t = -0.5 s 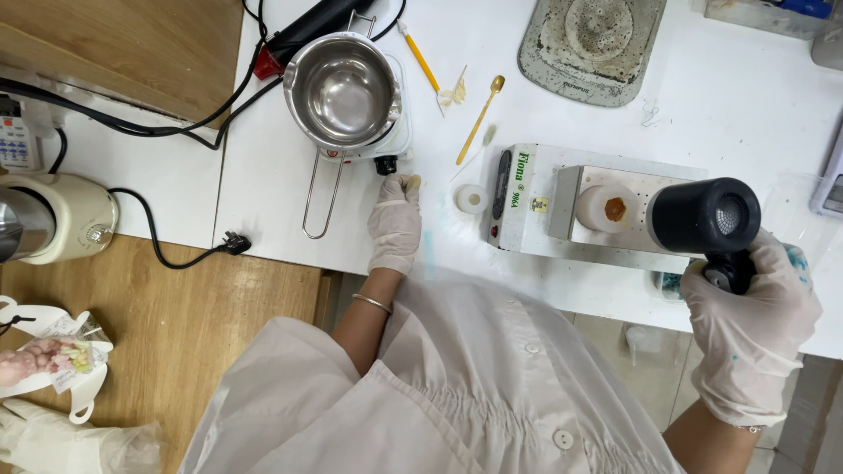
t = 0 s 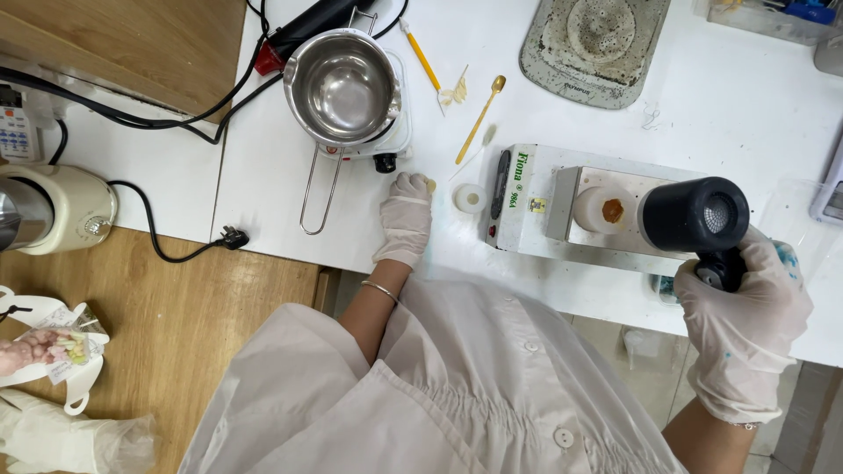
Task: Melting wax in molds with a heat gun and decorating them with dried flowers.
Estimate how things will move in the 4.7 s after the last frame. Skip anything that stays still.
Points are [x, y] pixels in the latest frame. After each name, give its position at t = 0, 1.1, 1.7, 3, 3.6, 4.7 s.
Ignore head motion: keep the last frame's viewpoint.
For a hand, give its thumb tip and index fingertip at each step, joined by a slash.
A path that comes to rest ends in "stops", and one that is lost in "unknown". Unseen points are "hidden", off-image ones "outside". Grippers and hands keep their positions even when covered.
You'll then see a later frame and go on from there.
black handheld blower: [697, 220] [715, 241] [707, 214] [626, 267] [648, 262] [633, 278]
small white mold with brown wax: [603, 209] [603, 209] [603, 209] [619, 201] [611, 199] [617, 204]
left hand: [427, 192]/[422, 182] outside outside [636, 226]/[632, 161] [632, 223]/[629, 169] [641, 230]/[630, 160]
right hand: [694, 267]/[721, 230] [689, 286]/[715, 265] [702, 264]/[740, 220] [625, 289]/[678, 257] [629, 275]/[678, 246] [614, 290]/[654, 255]

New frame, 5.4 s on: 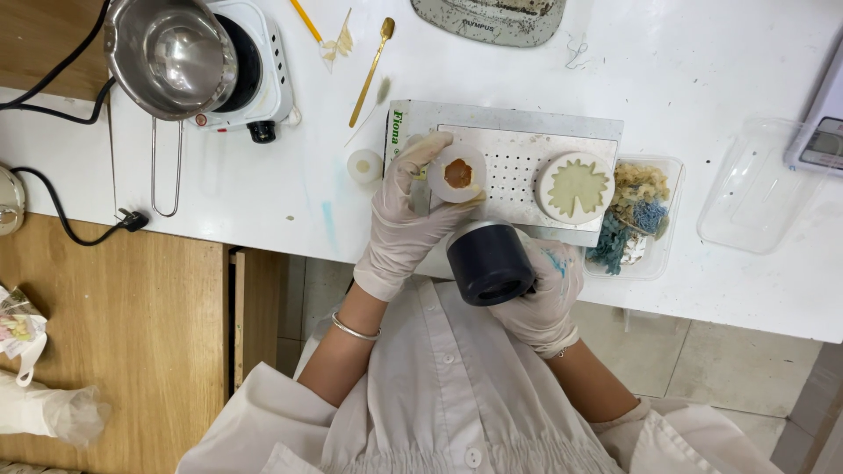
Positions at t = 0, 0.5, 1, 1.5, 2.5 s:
black handheld blower: [491, 263] [498, 260] [500, 267] [497, 253] [585, 266]
small white mold with brown wax: [457, 174] [471, 188] [466, 191] [467, 190] [486, 172]
left hand: [478, 200]/[441, 143] [485, 209]/[453, 155] [485, 221]/[448, 159] [480, 218]/[455, 155] [352, 263]/[324, 220]
right hand: [475, 277]/[509, 237] [477, 273]/[514, 233] [477, 284]/[508, 248] [478, 272]/[507, 249] [537, 282]/[555, 259]

